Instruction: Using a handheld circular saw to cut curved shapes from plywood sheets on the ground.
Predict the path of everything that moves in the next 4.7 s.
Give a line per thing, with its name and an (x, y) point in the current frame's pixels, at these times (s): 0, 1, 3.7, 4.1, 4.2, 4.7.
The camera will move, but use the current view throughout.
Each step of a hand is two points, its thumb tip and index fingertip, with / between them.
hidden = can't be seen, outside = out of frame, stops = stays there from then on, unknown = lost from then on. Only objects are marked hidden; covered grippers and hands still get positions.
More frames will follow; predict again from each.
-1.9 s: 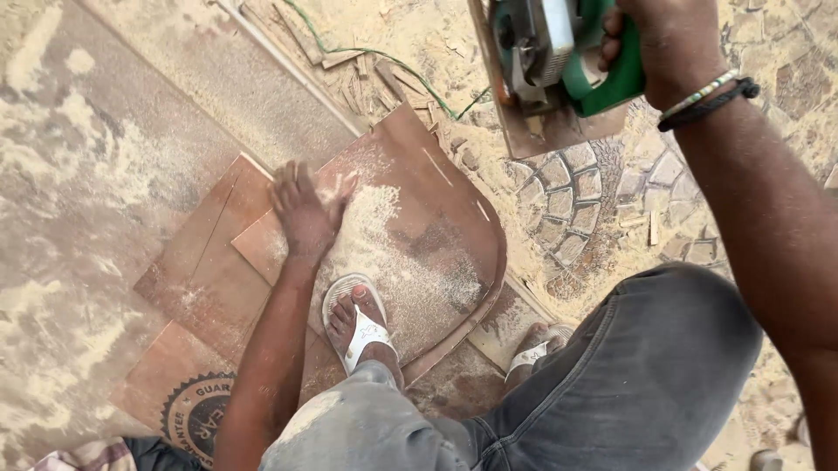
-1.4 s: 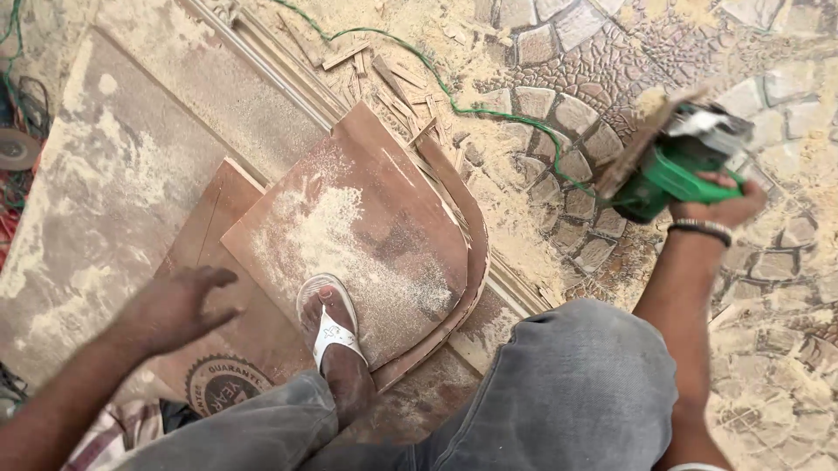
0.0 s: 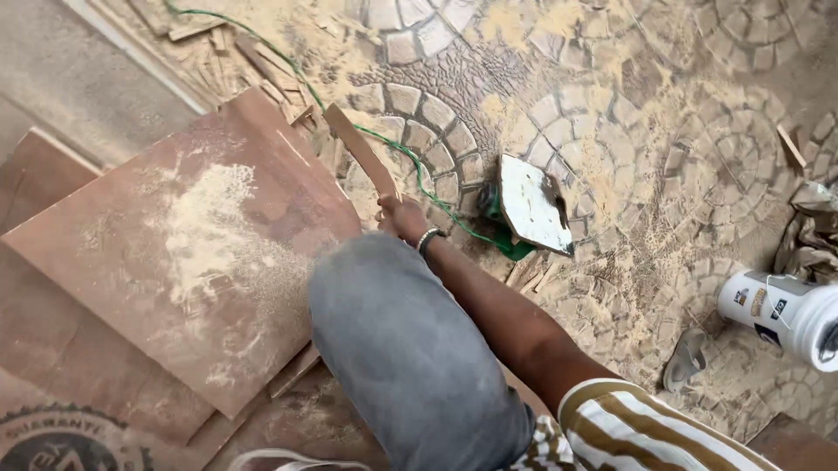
curved plywood strip: (388, 199) outside outside outside outside outside
plywood panel with rounded corner: (196, 249) (272, 258) outside stops
left hand: outside/(71, 441) (209, 327)/(184, 323) unknown
right hand: (382, 198)/(380, 207) (73, 88)/(140, 133) (230, 284)/(192, 252) (227, 120)/(209, 98) (222, 122)/(196, 101) (155, 124)/(144, 120)

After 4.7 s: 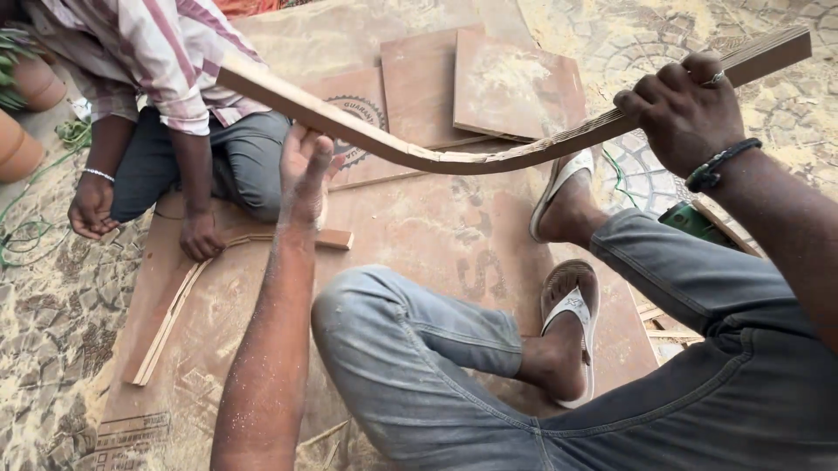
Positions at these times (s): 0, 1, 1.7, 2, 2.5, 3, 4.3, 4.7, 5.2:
curved plywood strip: (471, 162) (451, 329) (486, 321) (484, 318) (478, 244) (420, 215) (318, 214) (391, 193) (446, 201)
left hand: (324, 146)/(308, 122) (346, 276)/(347, 284) (430, 318)/(409, 296) (480, 343)/(471, 307) (483, 250)/(473, 244) (424, 209)/(422, 206) (338, 200)/(341, 215) (404, 196)/(408, 214) (455, 204)/(459, 222)
right hand: (639, 104)/(628, 102) (554, 261)/(541, 241) (571, 244)/(560, 211) (586, 233)/(587, 207) (654, 219)/(665, 216) (660, 233)/(668, 227) (647, 236)/(654, 231) (651, 233)/(659, 229) (647, 229)/(655, 225)

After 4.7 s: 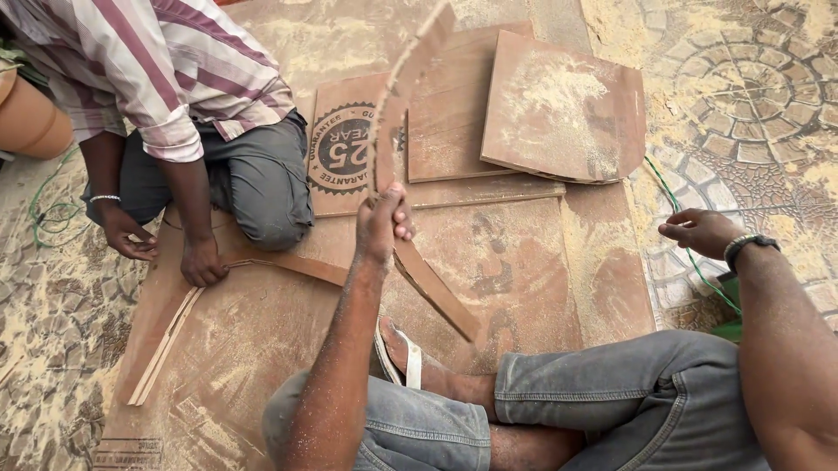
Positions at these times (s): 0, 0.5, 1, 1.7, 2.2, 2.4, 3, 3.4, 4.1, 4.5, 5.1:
curved plywood strip: (384, 183) (440, 194) (445, 187) (366, 182) (446, 169) (432, 161) (398, 182) (404, 199) (527, 140) (530, 193) (555, 195)
left hand: (396, 187)/(401, 204) (449, 196)/(455, 215) (432, 186)/(454, 209) (334, 187)/(384, 197) (431, 189)/(453, 163) (407, 173)/(421, 153) (416, 181)/(421, 179) (437, 193)/(436, 187) (524, 309)/(496, 285) (480, 281)/(465, 259) (501, 291)/(475, 262)
right hand: (658, 228)/(669, 225) (653, 223)/(663, 220) (650, 220)/(659, 217) (533, 278)/(528, 237) (558, 248)/(556, 218) (547, 235)/(551, 214) (510, 219)/(519, 172) (458, 223)/(459, 168) (519, 190)/(524, 193) (518, 210)/(530, 221) (539, 207)/(546, 211)

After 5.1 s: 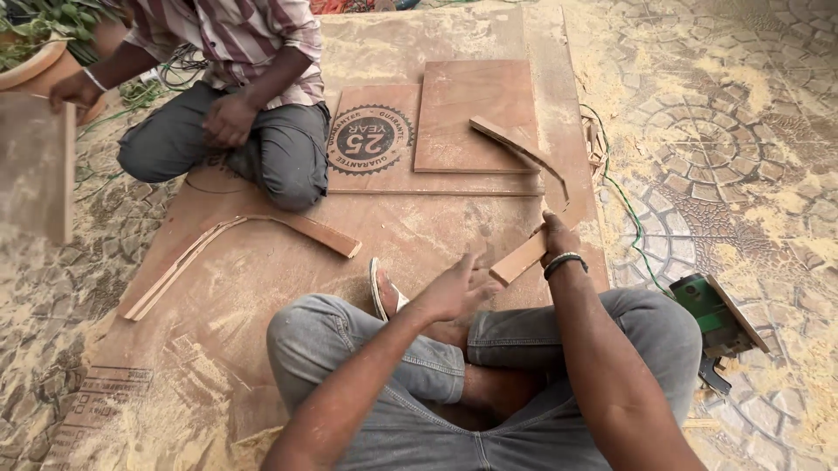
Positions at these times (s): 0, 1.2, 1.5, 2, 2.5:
curved plywood strip: (560, 203) (556, 96) (562, 176) (573, 186) (583, 193)
left hand: (497, 288)/(475, 258) (482, 401)/(464, 366) (444, 421)/(425, 388) (435, 413)/(396, 387) (396, 383)/(385, 373)
right hand: (543, 213)/(549, 218) (644, 211)/(629, 212) (600, 262)/(592, 267) stops

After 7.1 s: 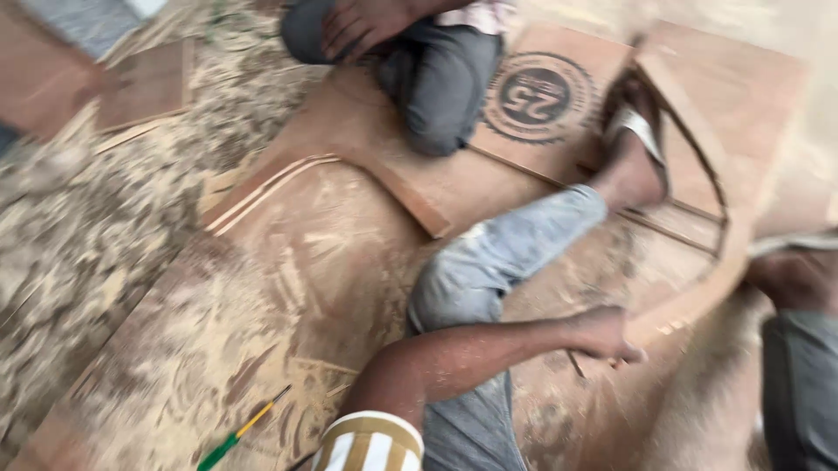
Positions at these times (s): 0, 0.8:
curved plywood strip: (733, 255) (758, 236)
left hand: (643, 361)/(633, 350) (613, 299)/(605, 289)

